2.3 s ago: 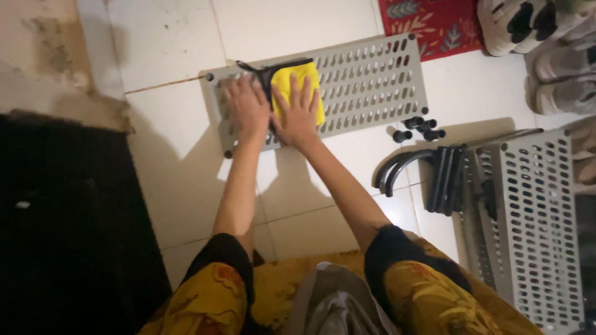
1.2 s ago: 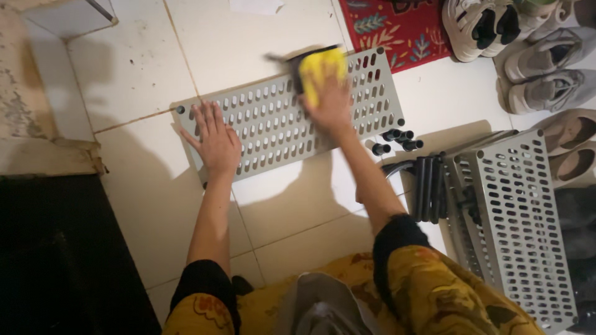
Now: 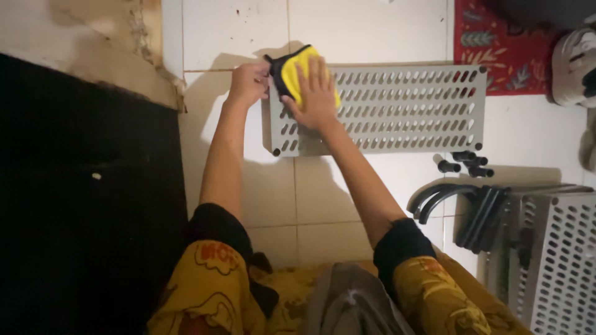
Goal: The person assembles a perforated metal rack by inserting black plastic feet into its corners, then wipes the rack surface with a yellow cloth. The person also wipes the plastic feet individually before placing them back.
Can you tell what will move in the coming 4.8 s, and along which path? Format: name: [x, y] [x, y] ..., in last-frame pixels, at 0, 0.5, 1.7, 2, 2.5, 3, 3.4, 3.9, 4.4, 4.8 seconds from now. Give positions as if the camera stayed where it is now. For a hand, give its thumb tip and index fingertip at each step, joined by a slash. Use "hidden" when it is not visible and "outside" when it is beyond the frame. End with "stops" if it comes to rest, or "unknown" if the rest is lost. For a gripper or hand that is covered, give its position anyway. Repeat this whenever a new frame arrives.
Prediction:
yellow cloth with black trim: [302, 78] [284, 137] [343, 134] [397, 122] [362, 114] [449, 90] [343, 79] [407, 76] [417, 77] [410, 69]
left hand: [263, 79]/[269, 67] [266, 90]/[270, 78] [312, 98]/[303, 72] [319, 107]/[308, 82] [312, 108]/[295, 78] [314, 111]/[300, 82] [299, 104]/[296, 82] [304, 100]/[303, 75] [302, 103]/[301, 77] [305, 97]/[305, 72]
right hand: [285, 97]/[301, 61] [297, 155]/[280, 134] [336, 159]/[340, 131] [392, 144]/[398, 118] [353, 138]/[358, 112] [428, 89]/[457, 76] [336, 101]/[345, 76] [386, 94]/[407, 70] [409, 95]/[424, 77] [394, 76]/[410, 60]

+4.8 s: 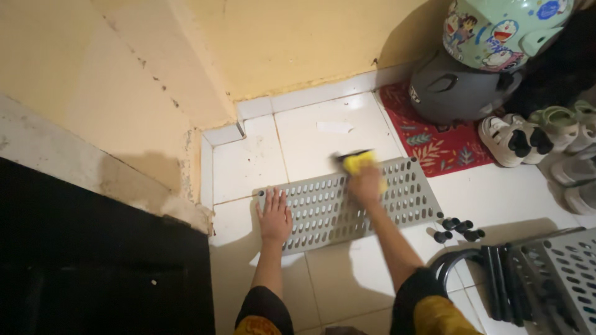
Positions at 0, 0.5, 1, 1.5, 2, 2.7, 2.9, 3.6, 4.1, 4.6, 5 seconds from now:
yellow cloth with black trim: [361, 168] [326, 175] [357, 181] [375, 183] [318, 206] [410, 180] [310, 201] [421, 179] [298, 199] [406, 181] [304, 214]
right hand: [351, 176]/[359, 163] [326, 185]/[331, 168] [340, 188]/[354, 173] [371, 202]/[379, 178] [315, 226]/[317, 208] [388, 187]/[411, 168] [306, 218]/[307, 196] [407, 179]/[427, 164] [298, 221]/[294, 199] [390, 190]/[406, 171] [308, 240]/[302, 213]

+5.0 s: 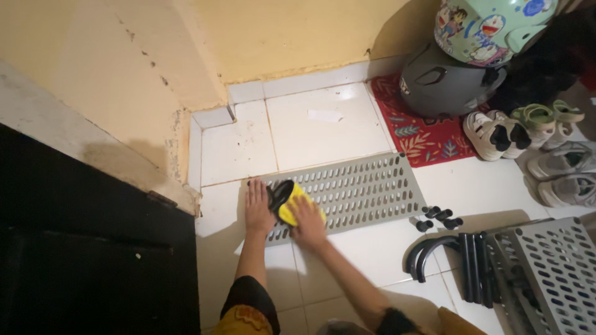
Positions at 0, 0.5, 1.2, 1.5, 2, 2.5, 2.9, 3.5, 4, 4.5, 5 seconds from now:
yellow cloth with black trim: [292, 203] [404, 173] [401, 189] [354, 195] [400, 178] [319, 194] [414, 172] [267, 198] [280, 181] [289, 202] [272, 236]
left hand: [273, 204]/[261, 182] [273, 199]/[263, 183] [273, 199]/[263, 182] [278, 200]/[262, 182] [279, 199]/[262, 181] [279, 199]/[263, 180] [278, 202]/[263, 183] [251, 202]/[243, 187] [249, 182]/[247, 202] [250, 190]/[251, 191] [251, 190]/[250, 191]
right hand: [295, 229]/[290, 202] [387, 185]/[406, 167] [394, 205]/[407, 190] [337, 210]/[350, 195] [390, 194]/[403, 181] [316, 218]/[317, 193] [397, 182]/[416, 172] [275, 223]/[269, 199] [276, 203]/[273, 174] [294, 222]/[287, 200] [294, 247]/[266, 239]

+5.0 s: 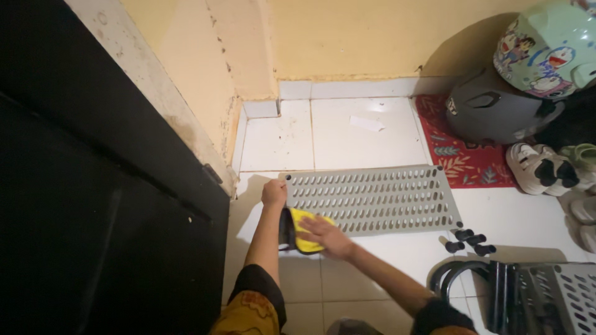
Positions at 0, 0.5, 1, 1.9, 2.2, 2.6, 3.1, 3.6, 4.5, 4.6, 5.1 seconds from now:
yellow cloth with black trim: [304, 230] [308, 227] [374, 221] [443, 202] [338, 208] [441, 187] [316, 174] [432, 171] [345, 199] [349, 202] [445, 216]
left hand: [286, 184]/[284, 185] [283, 184]/[284, 187] [287, 187]/[284, 181] [327, 197]/[310, 178] [315, 202]/[311, 177] [327, 200]/[310, 180] [323, 201]/[312, 184] [330, 199]/[311, 181] [326, 200]/[322, 188] [324, 195]/[322, 192] [345, 206]/[332, 195]
right hand: [323, 245]/[298, 232] [317, 246]/[294, 225] [385, 247]/[368, 218] [424, 216]/[446, 198] [330, 233]/[333, 204] [421, 201]/[439, 181] [308, 187]/[308, 166] [426, 190]/[437, 170] [340, 216]/[346, 193] [344, 219]/[345, 198] [430, 219]/[453, 205]

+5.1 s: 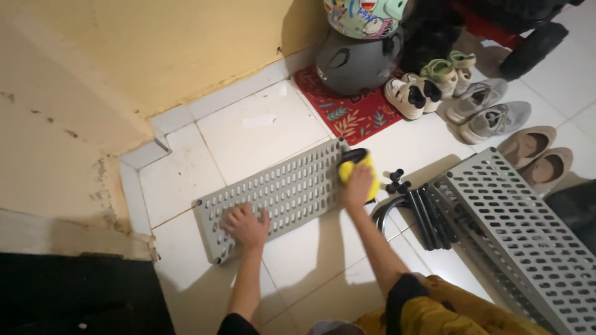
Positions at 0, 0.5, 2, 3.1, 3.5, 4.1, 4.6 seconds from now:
yellow cloth with black trim: [358, 173] [357, 175] [314, 177] [259, 183] [216, 229] [221, 256] [217, 262]
gray perforated rack shelf: [284, 197] [284, 197] [290, 201] [290, 203] [289, 207] [289, 208] [293, 204]
left hand: [265, 210]/[248, 206] [300, 199]/[285, 181] [291, 213]/[284, 193] [206, 222]/[196, 213] [205, 224]/[198, 216] [199, 230]/[198, 217] [209, 227]/[202, 215]
right hand: [347, 181]/[360, 160] [347, 190]/[355, 167] [314, 193]/[312, 179] [261, 195]/[260, 176] [233, 239]/[216, 225] [237, 269]/[207, 262] [230, 273]/[205, 267]

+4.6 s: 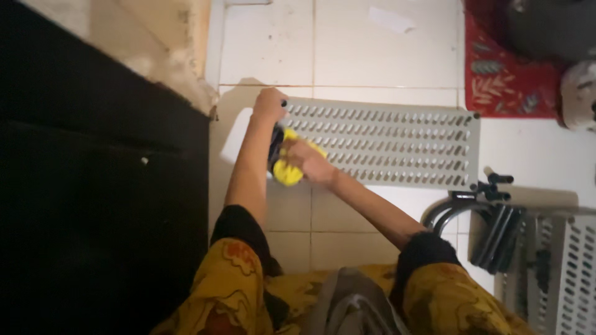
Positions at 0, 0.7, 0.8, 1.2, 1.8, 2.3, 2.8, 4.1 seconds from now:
yellow cloth with black trim: [291, 156] [433, 119] [429, 119] [418, 126] [447, 148] [378, 171] [400, 126] [462, 164]
gray perforated rack shelf: [377, 143] [388, 134] [389, 133] [362, 145] [361, 148] [368, 150] [375, 154] [373, 153]
left hand: [285, 115]/[285, 100] [361, 170]/[377, 120] [362, 171]/[377, 124] [338, 179]/[354, 137] [344, 179]/[362, 131] [347, 174]/[364, 126] [355, 179]/[365, 131] [353, 181]/[361, 125]
right hand: [296, 173]/[280, 155] [422, 142]/[431, 116] [419, 142]/[427, 117] [407, 149]/[416, 125] [433, 166]/[445, 149] [381, 191]/[379, 175] [386, 141]/[400, 115] [440, 159]/[453, 144]

